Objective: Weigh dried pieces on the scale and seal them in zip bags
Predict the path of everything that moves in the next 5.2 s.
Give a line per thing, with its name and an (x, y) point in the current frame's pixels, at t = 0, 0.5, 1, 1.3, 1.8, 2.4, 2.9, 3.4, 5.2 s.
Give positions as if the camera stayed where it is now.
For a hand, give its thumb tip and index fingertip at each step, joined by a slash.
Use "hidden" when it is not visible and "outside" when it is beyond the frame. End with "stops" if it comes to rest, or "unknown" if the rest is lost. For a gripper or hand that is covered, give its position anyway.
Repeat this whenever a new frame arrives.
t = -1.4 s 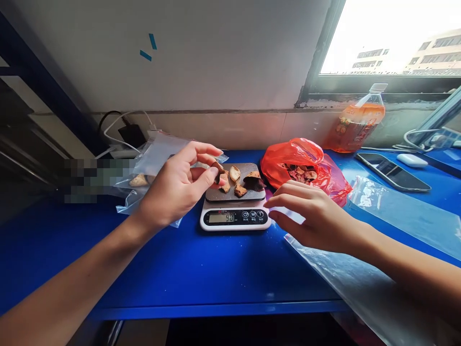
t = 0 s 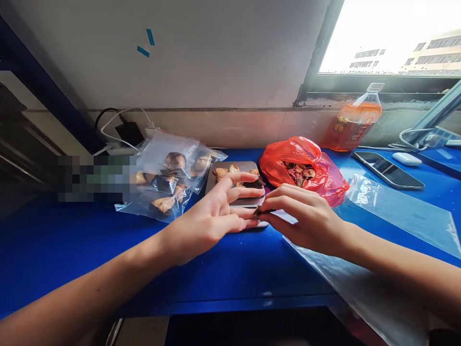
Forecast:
clear zip bag with red seal line: (360, 288) (360, 288) (360, 288) (364, 283) (340, 293) (329, 313) (323, 308) (311, 312) (259, 239)
left hand: (257, 226)/(256, 181) (257, 217)/(261, 197) (239, 205)/(254, 205) (253, 229)/(267, 231) (263, 262)/(280, 263) (288, 317)/(299, 313) (255, 245)/(282, 243) (247, 241)/(259, 271) (248, 244)/(225, 267)
right hand: (265, 220)/(260, 219) (294, 188)/(291, 194) (313, 224)/(306, 219) (306, 236)/(296, 236) (297, 226)/(280, 234) (287, 246)/(275, 258) (286, 231)/(282, 230) (288, 245)/(303, 259) (260, 252)/(270, 260)

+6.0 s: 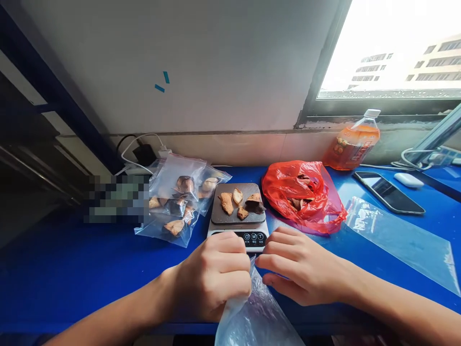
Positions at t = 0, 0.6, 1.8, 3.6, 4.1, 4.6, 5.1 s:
clear zip bag with red seal line: (256, 317) outside (231, 311) (199, 265) (207, 255) (177, 214) (196, 234)
dark brown dried piece: (254, 204) (254, 204) (254, 204) (254, 204) (254, 204) (254, 203) (257, 194)
left hand: (258, 290)/(235, 307) (264, 333)/(259, 344) (223, 278)/(199, 288) (221, 342)/(259, 279) (206, 272)/(226, 211) (182, 236)/(184, 175) (194, 259)/(203, 198)
right hand: (265, 276)/(259, 273) (254, 326)/(251, 322) (255, 291)/(275, 294) (223, 325)/(201, 303) (237, 260)/(227, 261) (250, 213)/(245, 190) (265, 196)/(258, 196)

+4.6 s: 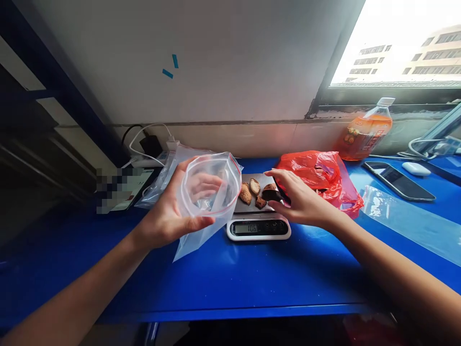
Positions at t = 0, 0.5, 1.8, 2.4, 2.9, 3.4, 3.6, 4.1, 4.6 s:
clear zip bag with red seal line: (207, 200) (228, 220) (230, 218) (232, 227) (233, 231) (208, 213) (213, 213) (227, 231) (230, 233)
dark brown dried piece: (271, 193) (275, 183) hidden hidden hidden hidden hidden hidden hidden
left hand: (216, 221)/(210, 161) (230, 244)/(231, 185) (236, 237)/(232, 201) (240, 247)/(235, 212) (244, 244)/(238, 213) (214, 214)/(215, 192) (219, 214)/(217, 195) (237, 230)/(232, 207) (213, 203)/(238, 201)
right hand: (269, 202)/(263, 179) (286, 184)/(279, 184) (288, 179)/(275, 177) (255, 193)/(252, 191) (257, 215)/(239, 183) (246, 193)/(243, 184) (262, 180)/(258, 166) (275, 204)/(245, 193) (260, 196)/(268, 198)

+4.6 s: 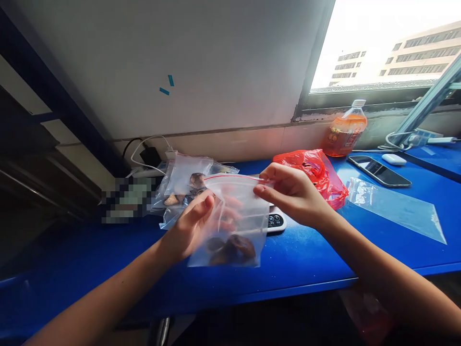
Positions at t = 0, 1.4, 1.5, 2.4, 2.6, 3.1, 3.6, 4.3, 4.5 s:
clear zip bag with red seal line: (230, 221) (236, 210) (240, 208) (218, 202) (219, 203) (237, 202) (240, 224) (238, 230) (238, 234)
left hand: (215, 194)/(236, 195) (225, 190)/(225, 191) (222, 188)/(221, 193) (191, 174)/(189, 184) (193, 175)/(191, 185) (206, 182)/(204, 190) (210, 191)/(212, 208) (208, 194)/(209, 216) (207, 197)/(208, 220)
right hand: (253, 187)/(261, 189) (257, 177)/(261, 187) (259, 174)/(262, 185) (242, 211)/(241, 220) (243, 207)/(243, 217) (261, 185)/(264, 196) (260, 189)/(274, 203) (264, 193)/(270, 201) (264, 194)/(269, 203)

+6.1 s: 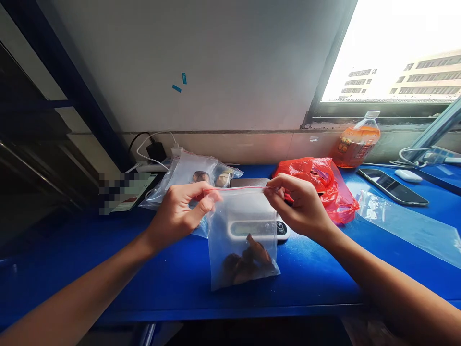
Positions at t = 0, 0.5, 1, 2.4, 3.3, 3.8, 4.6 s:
clear zip bag with red seal line: (243, 237) (243, 240) (242, 236) (243, 263) (252, 270) (251, 265) (241, 265)
left hand: (217, 197)/(219, 208) (221, 198)/(219, 202) (219, 196)/(216, 201) (226, 210)/(227, 214) (231, 214)/(231, 217) (231, 212)/(232, 215) (229, 210)/(229, 215)
right hand: (268, 194)/(269, 201) (266, 200)/(265, 206) (267, 197)/(267, 202) (253, 211)/(250, 219) (251, 214)/(246, 221) (250, 212)/(248, 220) (247, 208)/(248, 216)

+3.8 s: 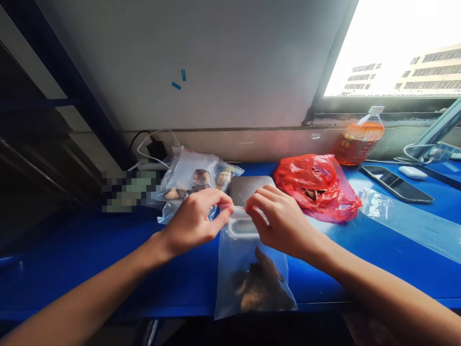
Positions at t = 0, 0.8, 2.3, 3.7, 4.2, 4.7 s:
clear zip bag with red seal line: (252, 262) (242, 262) (253, 197) (189, 173) stops
left hand: (232, 210)/(233, 212) (230, 208)/(230, 212) (233, 210)/(234, 199) (243, 249)/(251, 255) (243, 253)/(250, 262) (244, 255)/(249, 264)
right hand: (251, 210)/(249, 218) (248, 206)/(249, 213) (280, 171)/(279, 175) (313, 187)/(316, 191) (310, 180)/(303, 179) (313, 183)/(302, 183)

